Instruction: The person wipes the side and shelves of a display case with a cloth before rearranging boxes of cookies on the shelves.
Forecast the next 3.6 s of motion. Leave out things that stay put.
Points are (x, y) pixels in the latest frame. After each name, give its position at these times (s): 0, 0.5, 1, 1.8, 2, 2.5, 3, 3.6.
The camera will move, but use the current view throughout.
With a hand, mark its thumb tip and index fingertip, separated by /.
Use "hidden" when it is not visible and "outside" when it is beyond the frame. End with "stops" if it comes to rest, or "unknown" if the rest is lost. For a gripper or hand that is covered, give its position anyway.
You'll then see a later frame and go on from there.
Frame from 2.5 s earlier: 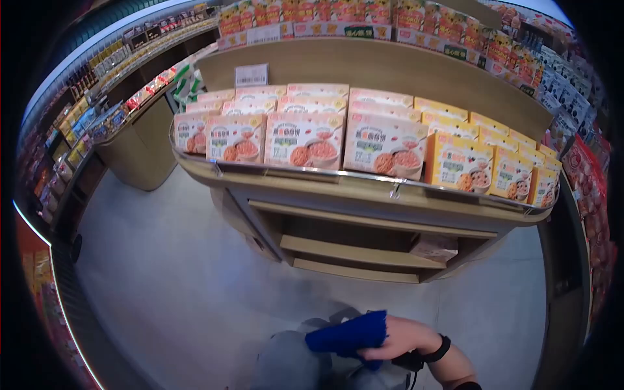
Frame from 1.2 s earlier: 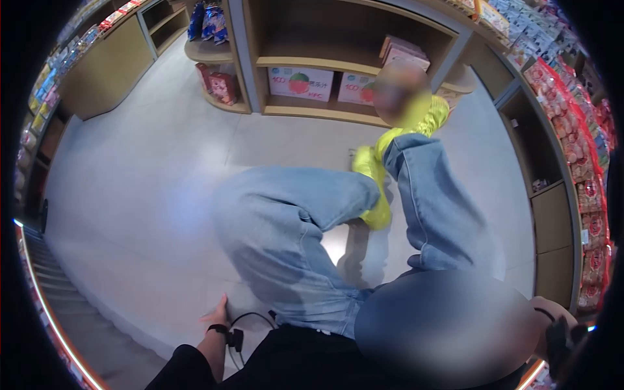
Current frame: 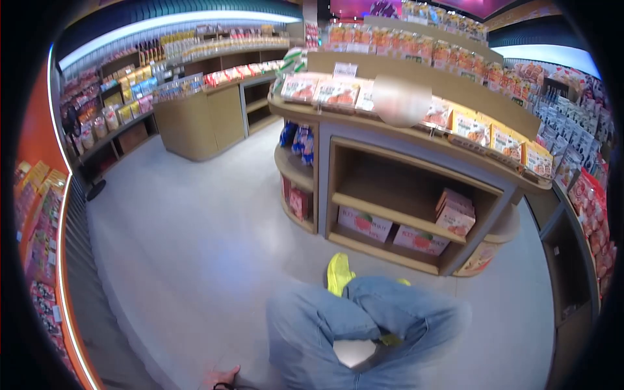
blue cleaning cloth: hidden hidden (420, 256) (412, 183) (404, 203) (407, 211) stops
left hand: (239, 369)/(202, 370) (284, 362)/(251, 359) (288, 355)/(252, 349) (266, 320)/(253, 312) (320, 241)/(312, 228) (407, 245)/(405, 221) (389, 244)/(386, 223) (390, 243)/(392, 223)
right hand: (591, 292)/(597, 257) (588, 202)/(580, 197) (428, 232)/(423, 238) (404, 192)/(413, 174) (396, 220)/(401, 202) (403, 233)/(404, 216) (406, 232)/(412, 217) (404, 231)/(406, 217)

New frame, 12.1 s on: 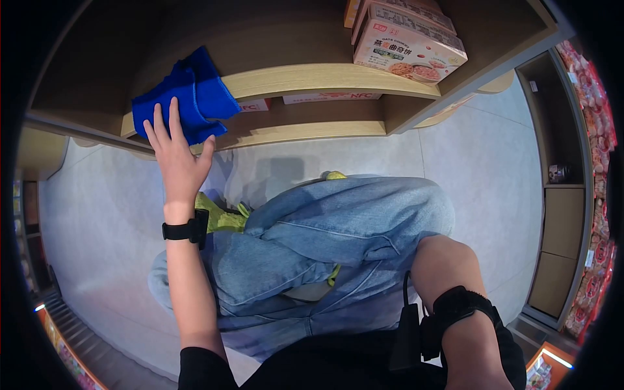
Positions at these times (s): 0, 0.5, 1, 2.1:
blue cleaning cloth: (187, 100) (185, 99) (184, 99) (167, 106)
left hand: (206, 137)/(178, 98) (205, 137)/(177, 98) (204, 137)/(175, 97) (162, 123)/(151, 111)

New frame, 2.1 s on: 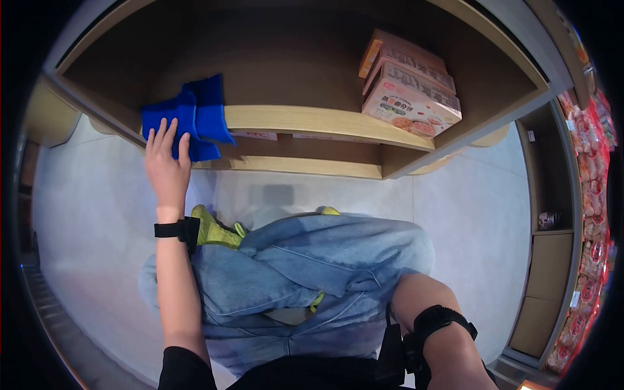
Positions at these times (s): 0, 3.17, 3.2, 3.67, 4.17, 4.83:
blue cleaning cloth: (190, 119) (87, 102) (91, 100) (244, 40) (396, 36) (526, 117)
left hand: (183, 134)/(175, 119) (65, 59)/(62, 56) (65, 59)/(62, 56) outside outside (534, 77)/(538, 82)

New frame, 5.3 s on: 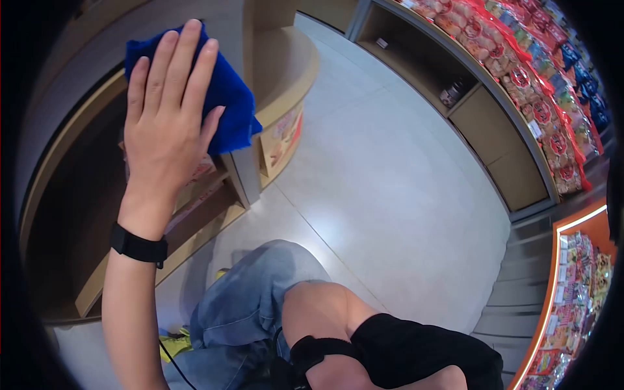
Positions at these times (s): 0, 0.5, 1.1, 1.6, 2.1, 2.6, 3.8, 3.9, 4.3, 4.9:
blue cleaning cloth: (200, 93) (216, 120) (223, 169) (248, 207) (210, 318) (264, 333) (251, 333) stops
pink oat cookie box: (200, 174) (200, 174) (200, 174) (200, 174) (200, 174) (200, 174) (129, 302) (123, 301) (124, 299) (131, 305)
left hand: (204, 104)/(213, 45) (225, 141)/(232, 96) (235, 187)/(241, 158) (243, 220)/(253, 200) (201, 321)/(190, 301) (241, 344)/(231, 325) (137, 333)/(127, 309) (131, 332)/(122, 309) (130, 334)/(119, 311) (142, 326)/(120, 328)
right hand: outside outside outside outside outside (69, 240)/(76, 229) (126, 310)/(113, 280) (128, 306)/(112, 270) (130, 312)/(111, 274) (119, 331)/(104, 281)

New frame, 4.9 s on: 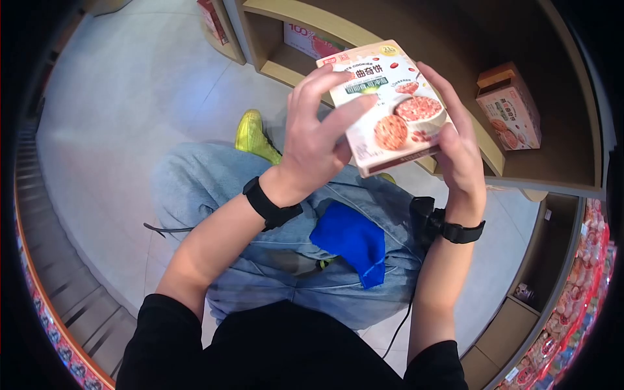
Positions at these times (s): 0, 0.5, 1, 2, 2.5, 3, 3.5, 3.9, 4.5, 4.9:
pink oat cookie box: (384, 105) (383, 90) (372, 94) (347, 145) (355, 157) (395, 197) (380, 192) (381, 190) (365, 185) (369, 186)
pink oat cookie box: (509, 115) (509, 115) (509, 115) (511, 113) (511, 115) (413, 159) (401, 166) (398, 161) hidden hidden
yellow-orange cookie box: (500, 77) (500, 77) (500, 77) (500, 77) (500, 77) (500, 77) (500, 77) (508, 97) (350, 109) (349, 113)
left hand: (368, 132)/(374, 100) (384, 147)/(337, 52) (345, 92)/(344, 68) (331, 153)/(348, 138) (337, 159)/(354, 148) (366, 202)/(396, 187) (360, 201)/(381, 181) (361, 199)/(380, 178) (353, 193)/(369, 166) (352, 196)/(367, 173)
right hand: (440, 132)/(422, 67) (428, 121)/(431, 61) (441, 132)/(421, 69) (506, 109)/(530, 99) (521, 136)/(538, 118) (433, 182)/(447, 160) (508, 127)/(531, 104) (510, 111)/(530, 98) (365, 131)/(377, 102) (367, 132)/(386, 100)

